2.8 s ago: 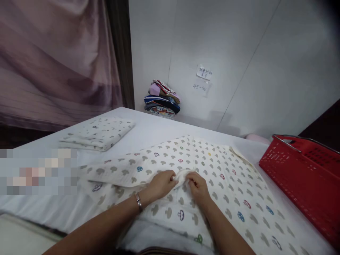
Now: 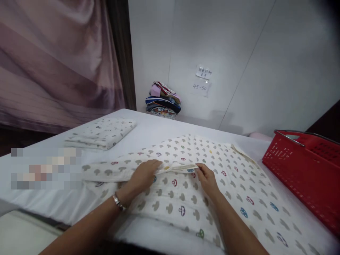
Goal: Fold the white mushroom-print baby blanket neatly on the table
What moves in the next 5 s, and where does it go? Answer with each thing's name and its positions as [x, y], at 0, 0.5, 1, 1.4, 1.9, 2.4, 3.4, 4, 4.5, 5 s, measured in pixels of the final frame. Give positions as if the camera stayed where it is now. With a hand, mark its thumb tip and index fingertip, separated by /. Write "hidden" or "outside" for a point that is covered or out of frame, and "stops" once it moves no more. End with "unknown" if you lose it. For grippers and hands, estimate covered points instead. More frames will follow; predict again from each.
white mushroom-print baby blanket: [205, 181] [205, 187] [205, 186] [205, 186] [204, 186] [205, 187] [193, 184] [179, 176] [177, 174] [182, 177]
left hand: [150, 173]/[162, 164] [139, 174]/[136, 177] [187, 174]/[184, 180] [186, 174]/[182, 180] [184, 173]/[180, 180] [189, 180]/[183, 187] [146, 187]/[147, 181] [88, 173]/[97, 167] [73, 175]/[85, 170] [69, 199]/[77, 202]
right hand: [197, 169]/[194, 168] [198, 174]/[196, 177] [198, 179]/[195, 171] [197, 180]/[194, 176] [195, 181]/[196, 183] [197, 178]/[197, 181] [197, 177]/[196, 174] [199, 147]/[199, 146] [201, 151]/[202, 152] [202, 156]/[205, 160]

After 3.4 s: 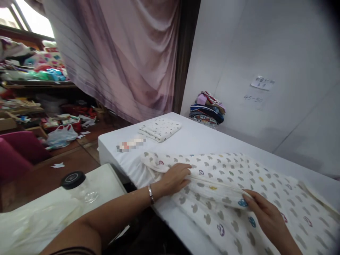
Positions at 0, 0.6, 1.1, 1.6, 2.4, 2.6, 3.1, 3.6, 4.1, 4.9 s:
white mushroom-print baby blanket: [239, 202] [224, 186] [223, 184] [227, 189] [228, 193] [228, 192] [232, 195] [236, 199] [238, 202] [249, 203]
left hand: [189, 182]/[191, 177] [152, 153]/[156, 152] [147, 152]/[152, 151] [142, 167]/[145, 171] [159, 172]/[151, 170] [163, 168]/[156, 169] [155, 166]/[153, 167] [152, 191]/[153, 187] [204, 203]/[202, 197] [252, 192]/[242, 194]
right hand: [245, 198]/[241, 193] [253, 164]/[250, 164] [254, 170]/[252, 171] [253, 176]/[254, 182] [255, 181]/[254, 186] [256, 183]/[254, 187] [263, 190]/[259, 187] [268, 212]/[260, 204] [268, 211]/[261, 202] [262, 195]/[254, 192]

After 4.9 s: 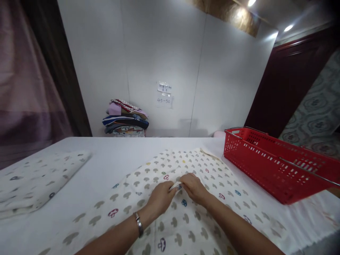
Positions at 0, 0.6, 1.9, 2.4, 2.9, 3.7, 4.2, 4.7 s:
white mushroom-print baby blanket: [178, 200] [176, 201] [175, 205] [175, 206] [172, 203] [134, 205] [123, 203] [123, 202]
left hand: [177, 187]/[172, 195] [171, 184]/[172, 190] [134, 230]/[133, 235] [124, 217]/[115, 233] [92, 231]/[83, 243] outside [13, 233]/[18, 236] outside
right hand: [183, 184]/[179, 185] [174, 180]/[170, 183] [173, 175]/[170, 176] [161, 167]/[158, 169] [144, 164]/[142, 164] [75, 140]/[78, 143] [83, 147]/[84, 149] [87, 153]/[88, 154]

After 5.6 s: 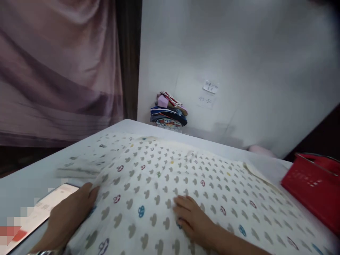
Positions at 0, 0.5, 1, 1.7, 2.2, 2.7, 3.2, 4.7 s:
white mushroom-print baby blanket: [183, 188] [185, 191] [185, 191] [183, 184] [184, 182] stops
right hand: [182, 221]/[173, 211] outside/[301, 251] [303, 243]/[293, 233] [206, 155]/[203, 152] [207, 152]/[205, 153] [207, 152]/[206, 153] unknown

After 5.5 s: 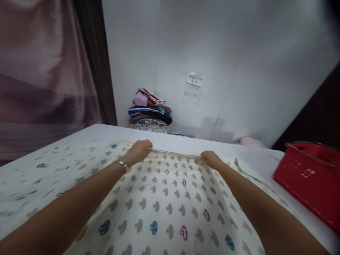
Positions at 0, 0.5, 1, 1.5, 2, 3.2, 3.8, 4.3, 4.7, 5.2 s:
white mushroom-print baby blanket: [167, 195] [173, 251] outside outside outside outside outside [177, 243] [175, 243] [177, 241]
left hand: [152, 150]/[152, 151] [111, 204]/[107, 202] [117, 246]/[129, 232] outside outside outside outside/[234, 254] [210, 243]/[223, 231] [206, 248]/[220, 239] outside
right hand: [202, 159]/[202, 160] [251, 222]/[245, 220] outside [254, 254]/outside [251, 247]/[240, 230] outside outside [276, 234]/[266, 218] [313, 220]/[304, 220] [325, 236]/[312, 230]

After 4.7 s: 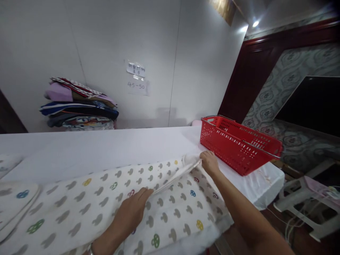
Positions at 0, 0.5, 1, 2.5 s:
white mushroom-print baby blanket: [109, 211] [111, 209] [111, 210] [118, 208]
left hand: [137, 202]/[152, 192] [146, 212]/[157, 206] [147, 213]/[158, 207] [137, 223]/[157, 213]
right hand: [204, 158]/[201, 160] [207, 163]/[203, 163] [189, 158]/[186, 157] [228, 184]/[222, 179]

